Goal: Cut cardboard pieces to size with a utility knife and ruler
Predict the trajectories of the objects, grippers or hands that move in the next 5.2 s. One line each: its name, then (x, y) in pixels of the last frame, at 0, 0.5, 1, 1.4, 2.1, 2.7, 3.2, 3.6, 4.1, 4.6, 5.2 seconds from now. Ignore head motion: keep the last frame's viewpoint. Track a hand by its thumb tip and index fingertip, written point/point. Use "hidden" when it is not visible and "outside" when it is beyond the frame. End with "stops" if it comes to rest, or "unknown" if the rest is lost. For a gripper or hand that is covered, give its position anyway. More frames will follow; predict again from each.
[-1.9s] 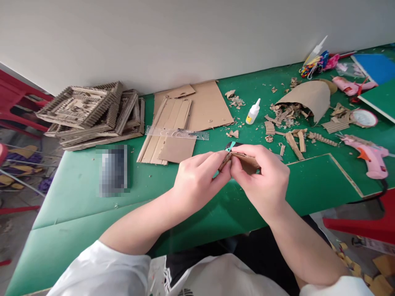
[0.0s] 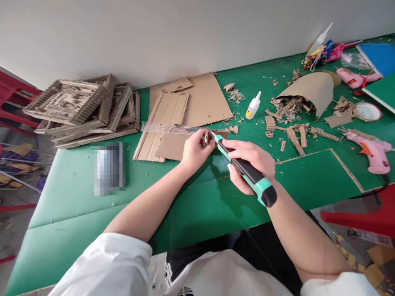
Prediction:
green and black utility knife: (243, 169) (240, 172) (237, 168) (236, 171) (235, 173) (233, 170) (232, 169) (233, 169) (231, 165) (244, 157) (227, 152)
left hand: (212, 141)/(212, 137) (214, 143)/(213, 139) (213, 144)/(212, 141) (214, 141)/(213, 137) (208, 140)/(211, 140) (209, 139)/(207, 146) (210, 139)/(203, 147) stops
right hand: (230, 165)/(227, 158) (228, 168)/(226, 163) (226, 165)/(223, 159) (225, 166)/(223, 163) (226, 168)/(223, 166) (224, 167)/(223, 165) (223, 166)/(221, 164) (223, 166)/(222, 164) (223, 165)/(221, 154) (245, 167)/(239, 144) (231, 163)/(226, 138)

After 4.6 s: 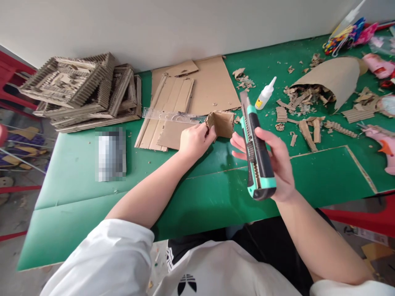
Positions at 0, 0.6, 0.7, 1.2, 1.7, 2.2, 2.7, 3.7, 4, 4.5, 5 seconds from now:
green and black utility knife: (256, 150) (235, 144) (235, 144) (234, 144) (232, 143) (232, 144) (232, 147) (243, 149) (239, 149) (237, 148) (241, 149)
right hand: (255, 160)/(251, 134) (238, 155)/(235, 128) (237, 154)/(233, 128) (236, 154)/(232, 130) (233, 152)/(229, 129) (233, 153)/(229, 129) (233, 156)/(228, 135) (243, 155)/(237, 133) (240, 157)/(233, 134) (237, 154)/(231, 133) (242, 152)/(234, 132)

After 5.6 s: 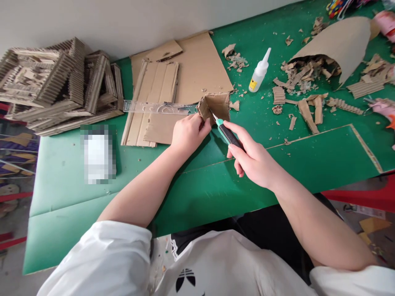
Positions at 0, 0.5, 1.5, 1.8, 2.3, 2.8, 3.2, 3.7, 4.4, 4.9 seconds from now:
green and black utility knife: (229, 137) (228, 136) (231, 138) (230, 138) (232, 139) (230, 139) (229, 140) (241, 135) (245, 156) (256, 126)
narrow cardboard strip: (204, 110) (207, 112) (204, 111) (206, 113) (205, 112) (206, 113) (206, 114) (198, 111) (197, 118) (201, 124)
left hand: (207, 121)/(202, 128) (209, 121)/(203, 128) (208, 121)/(201, 129) (209, 122)/(201, 130) (208, 121)/(201, 131) (210, 122)/(202, 131) (209, 122)/(202, 131) (203, 115)/(198, 126) (199, 113)/(202, 129) (204, 115)/(203, 138)
right hand: (232, 146)/(223, 123) (230, 144)/(222, 123) (235, 146)/(224, 129) (233, 145)/(224, 128) (235, 145)/(225, 128) (234, 147)/(225, 129) (231, 147)/(224, 132) (245, 142)/(235, 125) (246, 171)/(230, 156) (255, 144)/(241, 130)

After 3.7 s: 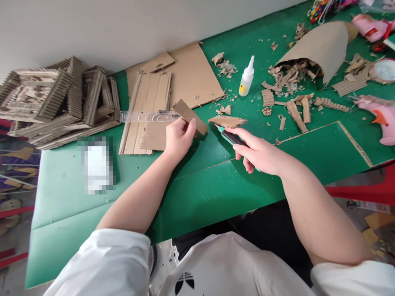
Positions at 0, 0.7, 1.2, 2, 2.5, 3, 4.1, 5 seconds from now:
green and black utility knife: (233, 138) (235, 158) (243, 129) (236, 145) (229, 142) (228, 140) (230, 141) (272, 101)
narrow cardboard strip: (190, 118) (185, 125) (188, 131) (191, 129) (187, 128) (194, 131) (212, 144) (216, 138)
left hand: (195, 121)/(191, 131) (186, 121)/(191, 135) (190, 123)/(192, 144) (192, 107)/(193, 137) (187, 102)/(191, 134) (195, 107)/(197, 140) (215, 129)/(215, 134) (224, 140)/(219, 143)
right hand: (236, 144)/(226, 129) (236, 173)/(222, 158) (242, 146)/(230, 133) (228, 157)/(224, 146) (229, 153)/(229, 137) (224, 151)/(228, 135) (223, 143)/(225, 146) (245, 118)/(247, 117)

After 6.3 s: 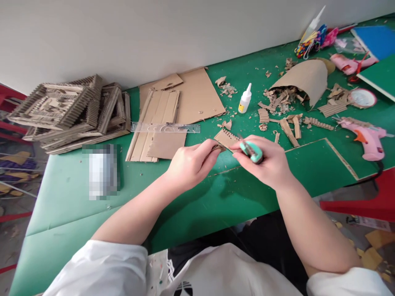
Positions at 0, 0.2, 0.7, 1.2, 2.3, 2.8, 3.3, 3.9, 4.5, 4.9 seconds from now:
green and black utility knife: (250, 150) (238, 154) (240, 147) (261, 133) (244, 142) (239, 148) (91, 219) (97, 211) (173, 184) (172, 181)
narrow cardboard strip: (218, 148) (223, 155) (224, 155) (219, 149) (210, 140) (154, 139) (103, 225) (103, 216) (170, 186) (169, 184)
left hand: (216, 151)/(217, 154) (223, 157)/(215, 165) (226, 155)/(222, 165) (223, 151)/(222, 156) (215, 144)/(214, 151) (166, 142)/(170, 137) (121, 223)/(118, 199) (123, 212)/(122, 196) (180, 190)/(178, 180) (180, 187)/(178, 178)
right hand: (235, 155)/(234, 151) (232, 158)/(230, 154) (231, 153)/(232, 155) (244, 138)/(244, 138) (240, 144)/(240, 146) (228, 144)/(229, 150) (99, 196)/(110, 185) (173, 180)/(172, 163) (201, 162)/(198, 148) (217, 137)/(215, 126)

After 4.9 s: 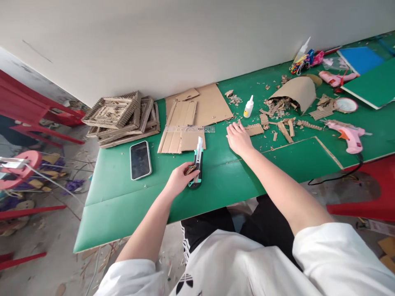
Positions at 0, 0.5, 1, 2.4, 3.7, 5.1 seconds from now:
green and black utility knife: (197, 163) (221, 152) (240, 139) stops
narrow cardboard strip: (191, 169) (216, 155) (239, 138) (240, 131) (215, 151) (216, 156)
small square cardboard piece: (191, 140) (191, 140) (191, 140) (196, 140) (215, 174) (217, 173)
left hand: (200, 171)/(197, 166) (222, 158)/(219, 154) (244, 143)/(240, 139) (196, 142)/(181, 128) (205, 174)/(202, 168) (223, 192)/(221, 164)
right hand: (227, 136)/(225, 128) (252, 120)/(247, 118) (258, 124)/(258, 120) (249, 130)/(249, 126) (223, 152)/(221, 151) (219, 156)/(216, 154)

